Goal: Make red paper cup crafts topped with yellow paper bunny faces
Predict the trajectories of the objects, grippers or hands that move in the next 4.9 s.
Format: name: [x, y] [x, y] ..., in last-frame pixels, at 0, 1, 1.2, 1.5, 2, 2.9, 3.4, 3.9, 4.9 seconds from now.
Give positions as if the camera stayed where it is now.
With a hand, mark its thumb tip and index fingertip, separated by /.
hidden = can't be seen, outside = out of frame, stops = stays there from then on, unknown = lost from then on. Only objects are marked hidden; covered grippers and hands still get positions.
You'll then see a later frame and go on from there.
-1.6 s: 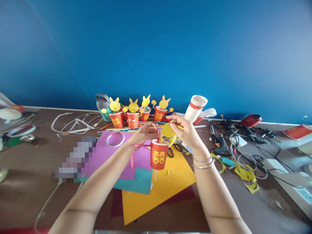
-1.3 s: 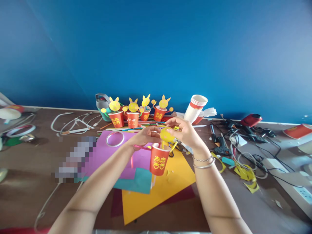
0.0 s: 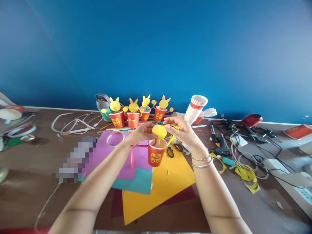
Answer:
red paper cup with yellow bunny face: [156, 153] [155, 148] [159, 148] [160, 149] [158, 153] [159, 148] [145, 152] [143, 150] [142, 150]
left hand: [159, 138]/[157, 129] [156, 138]/[156, 136] [160, 137]/[161, 133] [161, 137]/[162, 133] [161, 139]/[161, 137] [161, 135]/[162, 132] [152, 136]/[151, 133] [144, 136]/[145, 130] [152, 131]/[152, 128]
right hand: [163, 129]/[162, 122] [158, 135]/[156, 134] [161, 133]/[158, 134] [162, 133]/[159, 133] [161, 136]/[159, 137] [162, 133]/[161, 123] [171, 135]/[168, 137] [165, 140]/[162, 141] [164, 140]/[162, 141]

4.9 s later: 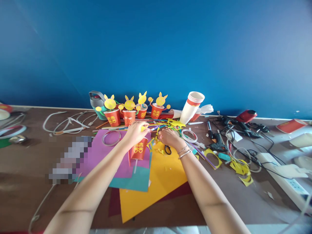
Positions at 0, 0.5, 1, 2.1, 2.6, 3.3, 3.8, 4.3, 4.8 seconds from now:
clear glue bottle with teal end: hidden hidden hidden hidden [186, 145] [187, 146] [169, 131] [160, 134] [160, 134]
small yellow paper bunny ear: hidden hidden hidden [159, 127] [155, 130] [155, 127] stops
left hand: [149, 129]/[149, 126] [149, 129]/[150, 126] [151, 130]/[151, 128] [154, 133]/[157, 130] [155, 132]/[154, 132] [157, 130]/[154, 129] [154, 124]/[151, 126] [152, 125]/[152, 128] [152, 127]/[153, 128]
right hand: [161, 138]/[159, 139] [161, 139]/[159, 140] [162, 139]/[159, 140] [161, 130]/[160, 126] [171, 121]/[169, 120] [188, 141]/[190, 143] [170, 134]/[169, 133] [159, 137]/[158, 136] [158, 136]/[158, 136]

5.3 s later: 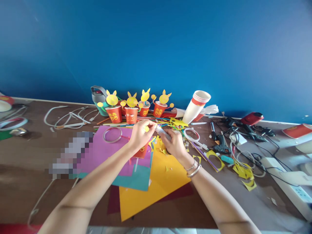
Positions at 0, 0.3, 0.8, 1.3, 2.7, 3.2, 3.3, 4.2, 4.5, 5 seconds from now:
clear glue bottle with teal end: [163, 133] [164, 134] [164, 133] [164, 133] [186, 140] [188, 148] [188, 148] hidden hidden hidden
left hand: [155, 125]/[156, 127] [155, 126]/[156, 128] [155, 126]/[156, 128] [154, 123]/[154, 125] [157, 124]/[155, 125] [158, 126]/[157, 128] [159, 128]/[159, 131] [141, 128]/[140, 129] [150, 129]/[149, 127] [154, 128]/[151, 127]
right hand: [161, 134]/[161, 137] [161, 134]/[161, 135] [162, 134]/[162, 136] [161, 134]/[162, 135] [187, 141]/[187, 140] [183, 140]/[185, 137] [176, 133]/[177, 134] [155, 119]/[153, 122] stops

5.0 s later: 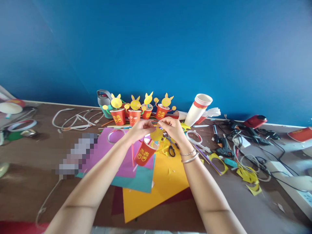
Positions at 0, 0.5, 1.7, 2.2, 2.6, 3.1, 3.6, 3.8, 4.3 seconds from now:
red paper cup with yellow bunny face: [145, 153] [145, 153] [155, 147] stops
small yellow paper bunny ear: [156, 126] [156, 127] [155, 118] stops
left hand: [157, 130]/[154, 130] [158, 130]/[157, 131] [157, 121]/[156, 120] [155, 120]/[156, 121] [155, 120]/[156, 118] [154, 120]/[154, 121] [157, 121]/[155, 123] stops
right hand: [159, 122]/[159, 125] [158, 123]/[158, 126] [158, 125]/[160, 120] [160, 124]/[161, 119] [160, 126]/[161, 119] [160, 126]/[162, 119] [160, 123]/[161, 120] [160, 122]/[160, 124] [160, 122]/[162, 126]

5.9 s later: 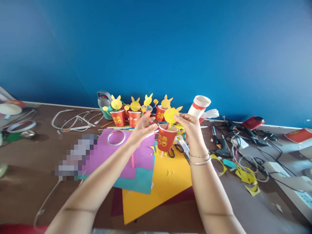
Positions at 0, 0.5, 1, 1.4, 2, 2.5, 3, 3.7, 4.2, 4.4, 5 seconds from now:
red paper cup with yellow bunny face: [166, 138] [164, 130] [159, 128] [158, 130] [157, 129] [162, 135] [161, 136] [160, 143] [159, 134] stops
small yellow paper bunny ear: [169, 105] [170, 100] [156, 100] [156, 103] [158, 102] [152, 112] [152, 113] [156, 116] [157, 108] [157, 109] [156, 110]
left hand: [158, 123]/[151, 112] [167, 135]/[167, 128] [164, 130]/[160, 122] [164, 132]/[159, 125] [152, 119]/[154, 122] [153, 129]/[155, 132] [151, 129]/[151, 132] [153, 134]/[152, 136] [152, 122]/[153, 125] [152, 120]/[153, 124] [152, 119]/[153, 120]
right hand: [174, 116]/[175, 118] [179, 111]/[178, 111] [168, 118]/[168, 120] [168, 121]/[169, 124] [168, 122]/[168, 125] [169, 123]/[172, 127] [169, 125]/[164, 125] [170, 132]/[165, 135] [168, 125]/[164, 123] [167, 124]/[165, 123] [167, 122]/[167, 125]

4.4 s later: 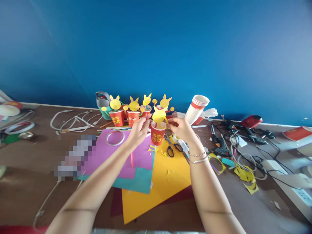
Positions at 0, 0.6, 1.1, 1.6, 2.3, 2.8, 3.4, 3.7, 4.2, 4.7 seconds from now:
red paper cup with yellow bunny face: [157, 134] [158, 135] [158, 141] [157, 141] [156, 140] [157, 142] [160, 141] [160, 140] [160, 142] [159, 143]
small yellow paper bunny ear: [156, 109] [155, 110] [150, 113] [151, 114] [151, 115] [152, 114] [156, 113] [155, 114] [155, 114] [157, 116]
left hand: [151, 120]/[152, 124] [150, 119]/[152, 120] [150, 125]/[150, 125] [153, 124]/[151, 125] [154, 123]/[153, 125] [155, 122]/[156, 122] [153, 121]/[153, 120] [155, 122]/[154, 120] [155, 123]/[155, 121] [157, 125]/[156, 123]
right hand: [166, 124]/[164, 123] [166, 122]/[166, 125] [166, 126]/[165, 130] [165, 128]/[167, 132] [162, 128]/[161, 131] [160, 126]/[167, 133] [165, 125]/[166, 131] [165, 126]/[168, 132] [163, 127]/[166, 132] [161, 130]/[163, 130]

